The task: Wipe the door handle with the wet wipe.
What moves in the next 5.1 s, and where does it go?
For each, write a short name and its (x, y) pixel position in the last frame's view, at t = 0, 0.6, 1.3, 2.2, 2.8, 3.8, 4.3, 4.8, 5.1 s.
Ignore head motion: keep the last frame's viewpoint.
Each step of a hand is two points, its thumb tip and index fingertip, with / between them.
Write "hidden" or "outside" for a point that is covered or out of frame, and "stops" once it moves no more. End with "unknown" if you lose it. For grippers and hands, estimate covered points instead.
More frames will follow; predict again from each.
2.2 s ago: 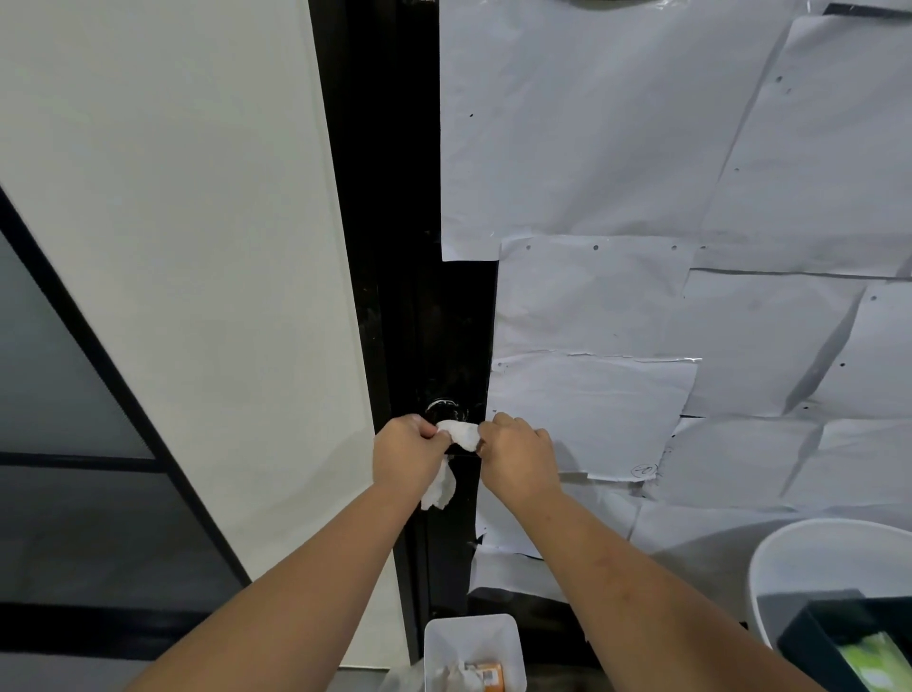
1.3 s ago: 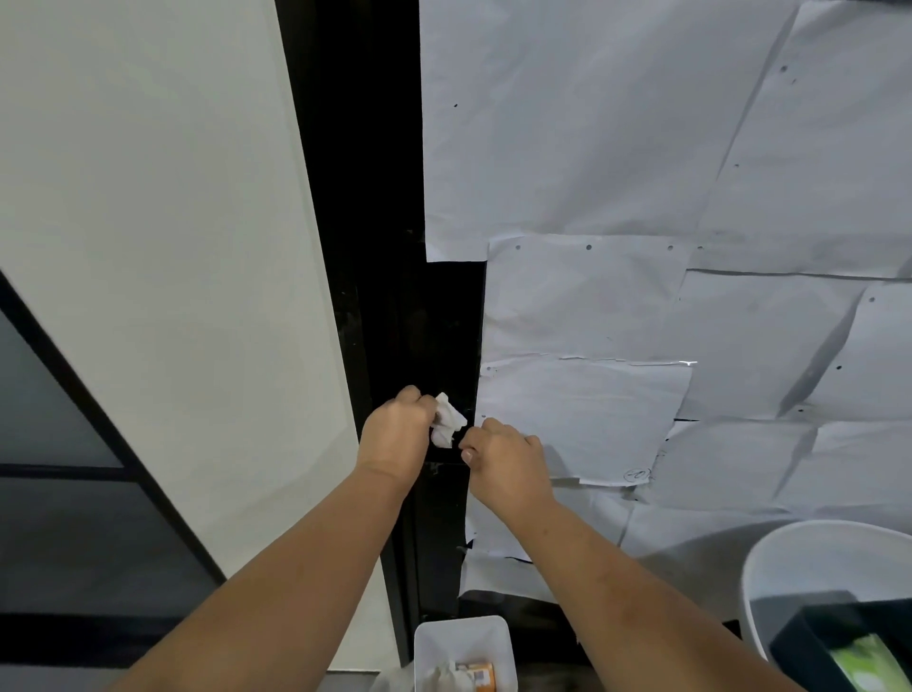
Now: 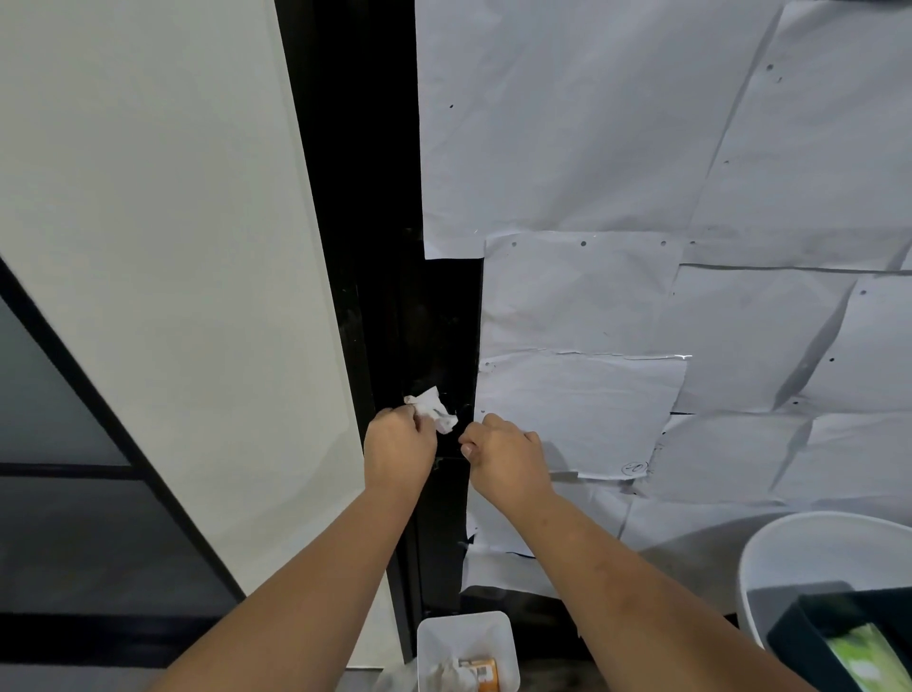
white wet wipe: (432, 411) (450, 418) (427, 418) (440, 416) (430, 419) (442, 476) (451, 435) (440, 436) (410, 436)
left hand: (413, 415)/(412, 436) (429, 445)/(432, 427) (428, 428)/(439, 429) (423, 408)/(418, 408) (407, 417)/(411, 433) (418, 472)/(415, 468) (453, 448)/(444, 434) (437, 451)/(428, 440) (412, 444)/(416, 432)

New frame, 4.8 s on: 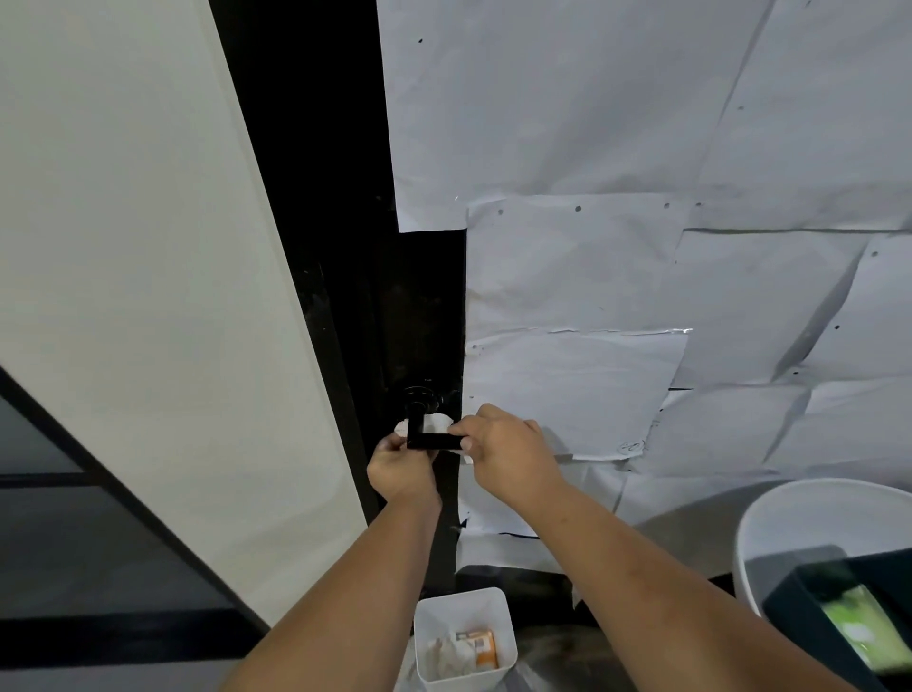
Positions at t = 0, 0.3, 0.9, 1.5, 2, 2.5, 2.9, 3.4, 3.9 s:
white wet wipe: (426, 425) (394, 427) (446, 401) (432, 393) (439, 405) (400, 429) (391, 428) (411, 472) (410, 455)
left hand: (425, 440)/(414, 430) (397, 436)/(401, 422) (430, 400)/(414, 375) (408, 406)/(401, 402) (416, 416)/(424, 399) (370, 422)/(383, 431) (384, 434)/(394, 433) (389, 462)/(397, 456) (404, 424)/(418, 435)
right hand: (472, 436)/(448, 424) (471, 437)/(447, 422) (471, 436)/(449, 425) (472, 437)/(448, 421) (474, 437)/(448, 424) (473, 436)/(449, 422) (474, 436)/(450, 421) (474, 436)/(450, 422) (445, 437)/(439, 416)

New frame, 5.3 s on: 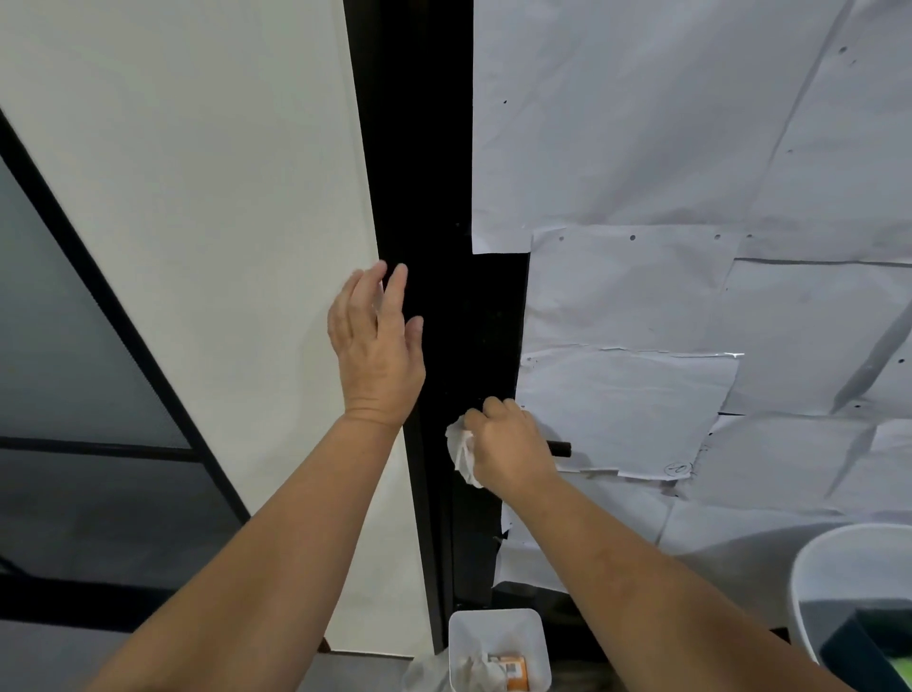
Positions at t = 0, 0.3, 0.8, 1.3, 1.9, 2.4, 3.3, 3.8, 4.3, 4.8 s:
white wet wipe: (462, 451) (465, 360) (449, 371) (475, 354) (480, 406) (467, 399) (484, 412) (474, 390) (440, 410) (465, 413)
left hand: (409, 314)/(395, 270) (425, 262)/(396, 210) (413, 266)/(402, 217) (413, 263)/(396, 216) (412, 266)/(397, 219) (413, 267)/(401, 220) stops
right hand: (485, 446)/(472, 429) (490, 360)/(480, 347) (464, 392)/(450, 376) (491, 377)/(478, 345) (494, 422)/(487, 403) (461, 433)/(449, 432) (495, 426)/(493, 417) (459, 426)/(450, 427) (442, 418)/(446, 404) (478, 422)/(469, 401)

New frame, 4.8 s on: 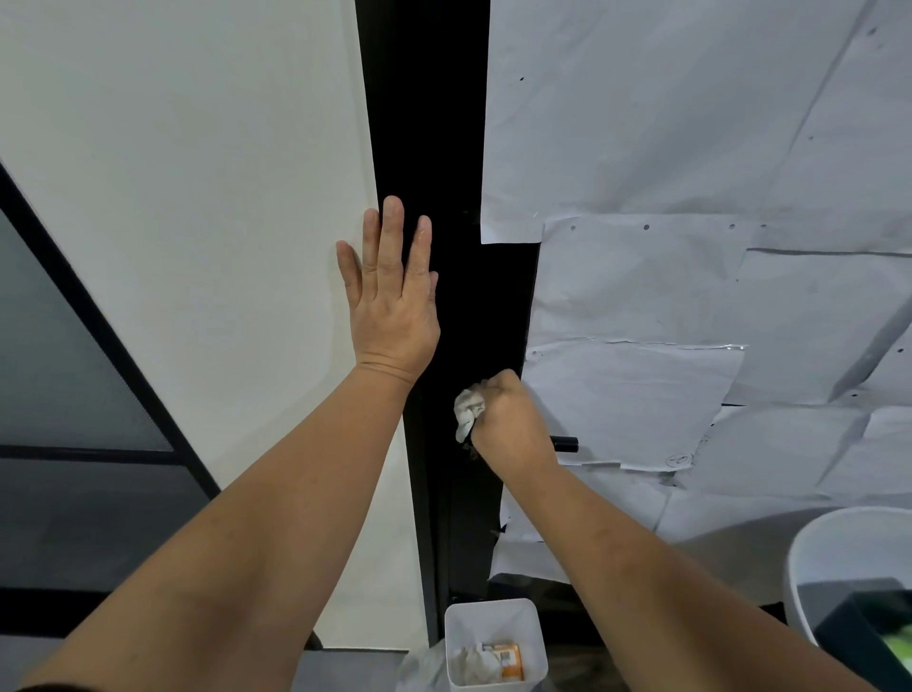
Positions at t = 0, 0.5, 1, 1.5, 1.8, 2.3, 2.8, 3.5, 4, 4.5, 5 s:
white wet wipe: (469, 410) (485, 418) (489, 411) (483, 424) (461, 429) (466, 414) (464, 433) (500, 437) (464, 382) (505, 396) (495, 393)
left hand: (417, 261)/(409, 213) (421, 311)/(414, 268) (423, 402)/(433, 383) (448, 395)/(459, 403) (419, 381)/(436, 383) (453, 431)/(467, 398) (463, 442)/(456, 419) (478, 431)/(493, 421) (481, 389)/(488, 386) (488, 419)/(501, 404) (478, 381)/(497, 376)
right hand: (482, 419)/(473, 397) (523, 423)/(509, 411) (521, 392)/(512, 393) (526, 404)/(510, 405) (533, 428)/(515, 417) (528, 428)/(513, 422) (528, 428)/(512, 422) (530, 431)/(514, 429) stops

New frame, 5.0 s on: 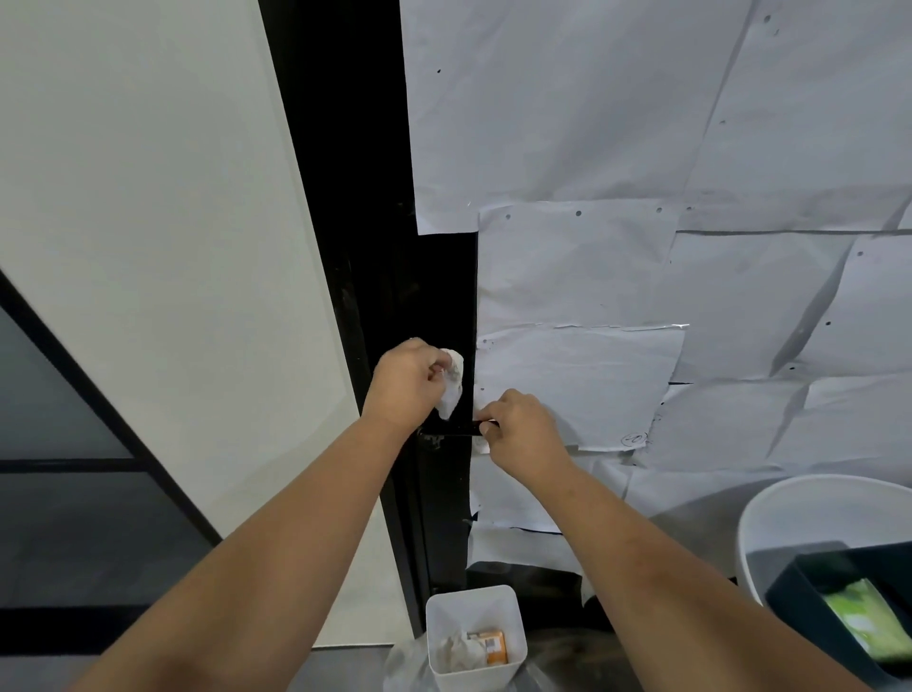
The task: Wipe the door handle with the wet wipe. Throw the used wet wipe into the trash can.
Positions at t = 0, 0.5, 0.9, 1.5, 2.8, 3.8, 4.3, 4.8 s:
white wet wipe: (449, 382) (466, 426) (472, 419) (496, 433) (474, 426) (484, 435) (482, 530) (480, 635)
left hand: (432, 371)/(450, 365) (462, 429)/(464, 422) (475, 438)/(489, 433) (467, 426)/(472, 417) (446, 436)/(461, 424) (462, 463)/(461, 458) (451, 529)/(462, 517) (441, 620)/(457, 615)
right hand: (487, 418)/(476, 414) (500, 423)/(488, 412) (520, 423)/(507, 417) (542, 425)/(523, 394) (525, 456)/(507, 445) (523, 460)/(511, 460) (512, 530)/(506, 520) (519, 641)/(512, 631)

